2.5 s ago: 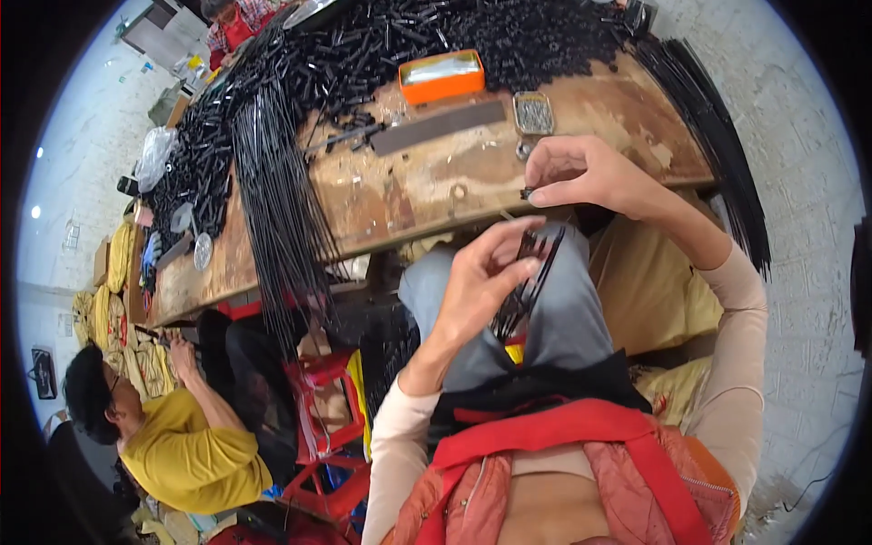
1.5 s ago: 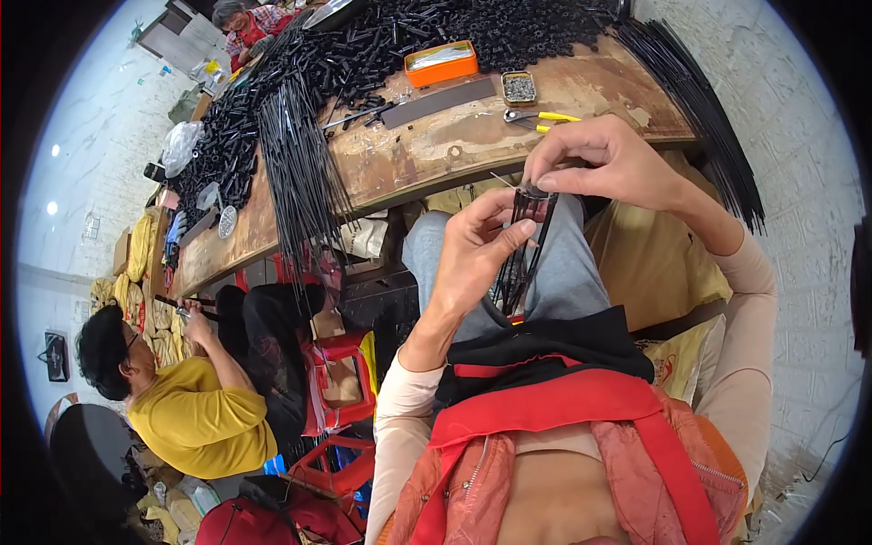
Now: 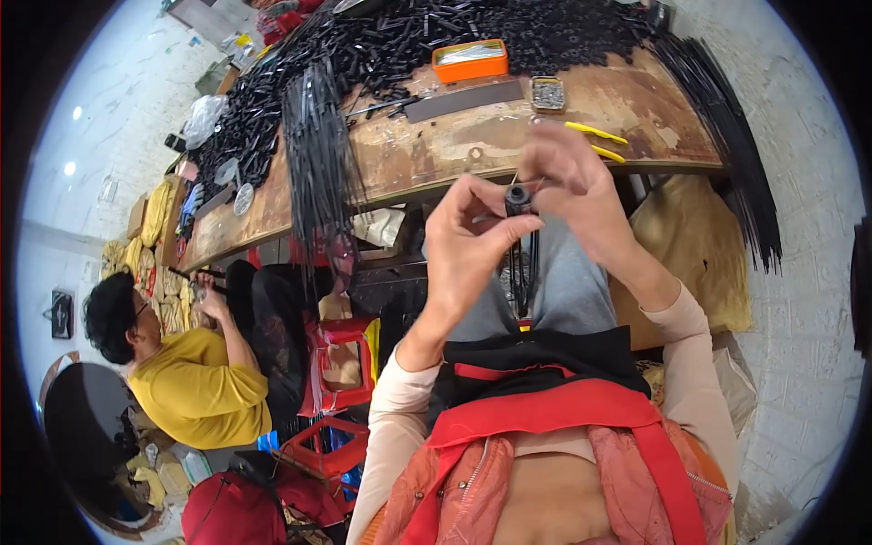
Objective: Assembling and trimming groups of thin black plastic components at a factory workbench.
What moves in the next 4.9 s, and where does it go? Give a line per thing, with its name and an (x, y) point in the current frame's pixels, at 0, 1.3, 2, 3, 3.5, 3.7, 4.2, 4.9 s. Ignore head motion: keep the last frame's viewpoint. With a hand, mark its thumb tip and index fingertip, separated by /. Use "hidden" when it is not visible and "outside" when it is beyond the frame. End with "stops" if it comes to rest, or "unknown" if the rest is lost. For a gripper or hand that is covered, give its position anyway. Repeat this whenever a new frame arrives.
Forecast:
wired bundle of black ribs: (522, 262) (492, 274) (493, 286) (483, 295) (471, 308) (477, 304) (488, 308) (514, 310)
round black plastic cap: (518, 199) (459, 189) (457, 197) (449, 237) (420, 257) (437, 246) (460, 260) (504, 283)
yellow-handled pliers: (583, 136) (583, 136) (583, 136) (526, 212) (515, 277) (518, 263) (515, 256) (566, 295)
left hand: (536, 220)/(509, 201) (469, 197)/(474, 178) (465, 198)/(466, 185) (470, 239)/(470, 242) (447, 252)/(446, 256) (461, 247)/(460, 230) (491, 271)/(491, 234) (508, 302)/(522, 263)
right hand: (539, 194)/(534, 178) (482, 248)/(488, 245) (482, 261)/(496, 260) (514, 243)/(510, 207) (503, 300)/(506, 295) (524, 286)/(513, 266) (540, 246)/(513, 220) (575, 320)/(560, 293)

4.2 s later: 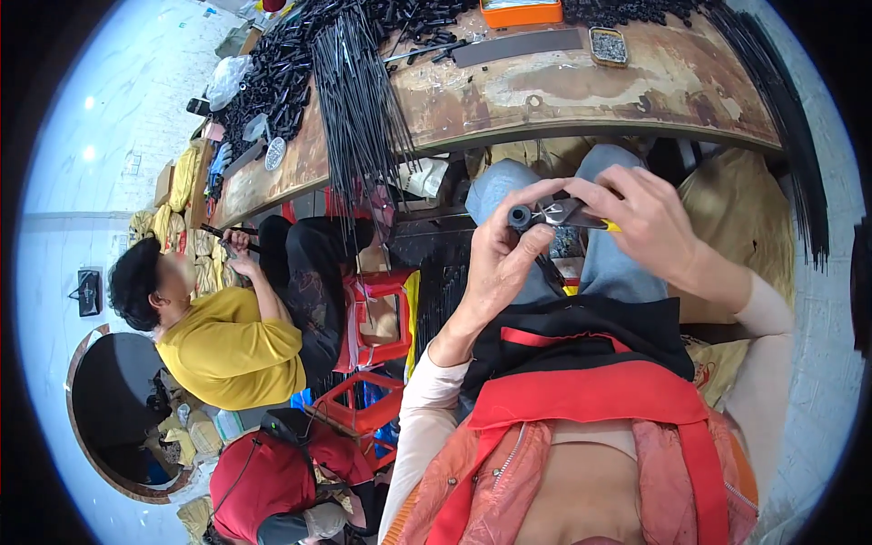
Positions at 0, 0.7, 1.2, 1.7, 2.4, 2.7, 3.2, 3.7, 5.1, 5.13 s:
wired bundle of black ribs: (549, 272) (576, 276) (553, 295) (553, 283) (546, 272) (541, 276) (550, 235) (556, 230) (548, 257) (548, 256)
round black plastic cap: (519, 217) (565, 245) (550, 258) (545, 239) (533, 217) (534, 219) (508, 189) (537, 187) (553, 193) (553, 192)
yellow-handled pliers: (583, 217) (628, 269) (617, 300) (619, 280) (603, 233) (598, 238) (612, 54) (602, 29) (592, 36) (594, 35)
left hand: (554, 232)/(553, 189) (569, 266)/(586, 224) (563, 274)/(584, 242) (566, 259)/(579, 213) (556, 232)/(557, 214) (556, 239)/(555, 220) (527, 191)/(539, 177) (556, 192)/(564, 175) (555, 197)/(572, 165) (556, 196)/(573, 164)
right hand: (604, 206)/(579, 175) (640, 292)/(624, 260) (630, 327)/(617, 308) (639, 331)/(617, 294) (622, 254)/(619, 230) (623, 263)/(635, 260) (634, 73)/(623, 59) (615, 46)/(613, 39) (607, 56)/(611, 48) (608, 55)/(611, 47)

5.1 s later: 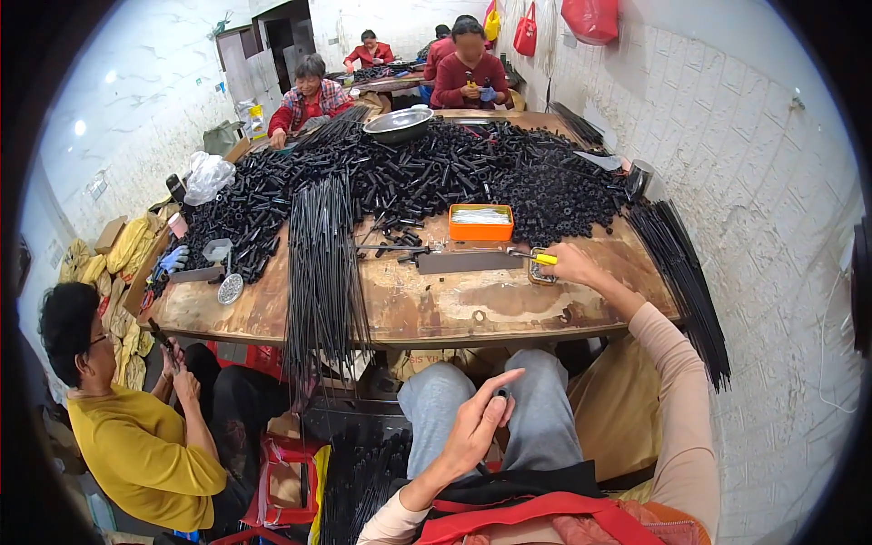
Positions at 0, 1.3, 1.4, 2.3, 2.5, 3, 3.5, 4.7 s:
round black plastic cap: (501, 395) (487, 395) (486, 395) (474, 390) (482, 381) (508, 391) (503, 390) (500, 383)
yellow-handled pliers: (538, 258) (537, 259) (535, 259) (568, 259) (560, 301) (572, 373) (565, 384) (552, 406)
left hand: (505, 398)/(517, 373) (488, 398)/(504, 377) unknown
right hand: (543, 273)/(546, 264) (551, 264)/(549, 257) (552, 264)/(549, 258) (551, 271)/(548, 271) (542, 337)/(541, 335) (534, 396)/(539, 392) (528, 398)/(529, 387) (559, 413)/(538, 391)

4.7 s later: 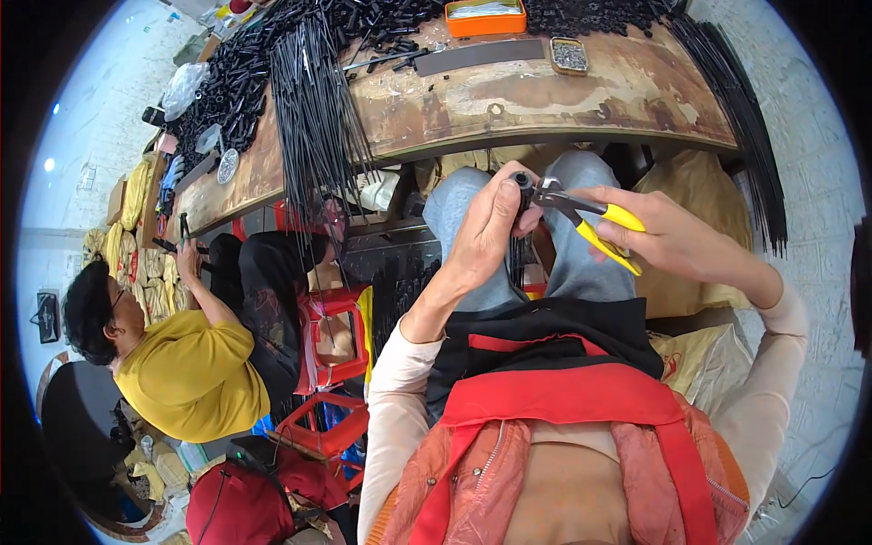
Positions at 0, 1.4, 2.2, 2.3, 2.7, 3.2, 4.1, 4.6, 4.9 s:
wired bundle of black ribs: (518, 255) hidden (435, 379) hidden hidden hidden hidden hidden hidden
yellow-handled pliers: (593, 218) (672, 84) (645, 71) (656, 71) (636, 84) (662, 104) stops
bunch of long black ribs: hidden hidden hidden hidden hidden hidden (745, 83) (721, 14) outside
left hand: (510, 180)/(537, 201) (127, 326)/(148, 277) (431, 345)/(432, 342) (452, 344)/(453, 338) (438, 267)/(439, 245) (559, 264)/(573, 255) (539, 265)/(547, 256) (554, 238)/(568, 228) (603, 65)/(605, 60)
right hand: (600, 225)/(573, 194) (670, 93)/(680, 86) (656, 82)/(656, 68) (668, 84)/(669, 69) (642, 102)/(648, 102) (739, 110)/(743, 107) (743, 68)/(752, 82) outside/(710, 1) outside

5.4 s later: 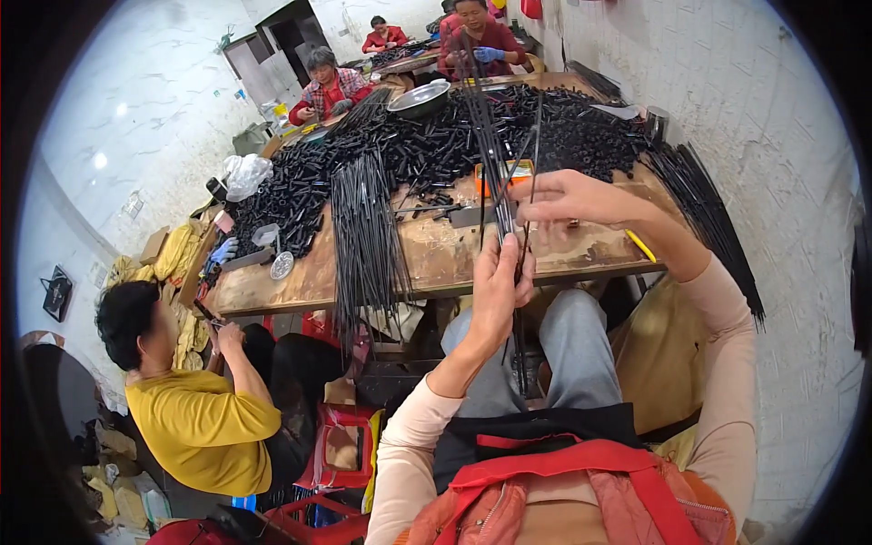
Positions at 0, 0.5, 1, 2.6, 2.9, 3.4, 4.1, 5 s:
bunch of long black ribs: (504, 225) (537, 236) (540, 257) (505, 252) (514, 251) (503, 259) (513, 229) (539, 256)
left hand: (511, 236)/(523, 248) (541, 265)/(557, 261) (541, 245)/(557, 235) (521, 257)/(529, 244) (527, 256)/(534, 247) (509, 248)/(515, 241) (529, 230)/(537, 211) (527, 233)/(553, 244)
right hand: (526, 207)/(514, 207) (529, 100)/(508, 113) (525, 155)/(506, 156) (520, 142)/(506, 153) (537, 143)/(525, 151) (544, 150)/(536, 133) (531, 122)/(502, 148) (523, 190)/(496, 191)

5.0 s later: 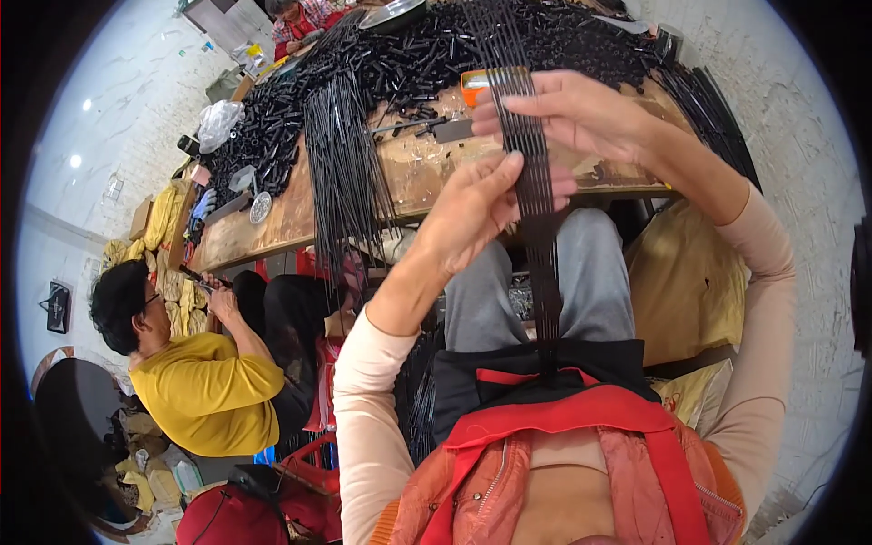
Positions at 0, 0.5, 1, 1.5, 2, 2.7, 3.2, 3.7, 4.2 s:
bunch of long black ribs: (531, 177) (503, 183) (493, 157) (491, 146) (490, 133) (486, 151) stops
left hand: (516, 150)/(549, 162) (467, 116)/(508, 128) (476, 163)/(478, 148) (493, 185)/(498, 164) (499, 169)/(503, 143) (486, 127)/(491, 113) (483, 125)/(487, 114) (495, 136)/(502, 120) (497, 143)/(497, 119)
right hand: (507, 98)/(475, 101) (511, 247)/(497, 241) (493, 202)/(482, 193) (499, 107)/(494, 103) (498, 78)/(494, 77) (551, 139)/(497, 108) (552, 146)/(495, 109) (549, 123)/(528, 109) (532, 121)/(502, 102)

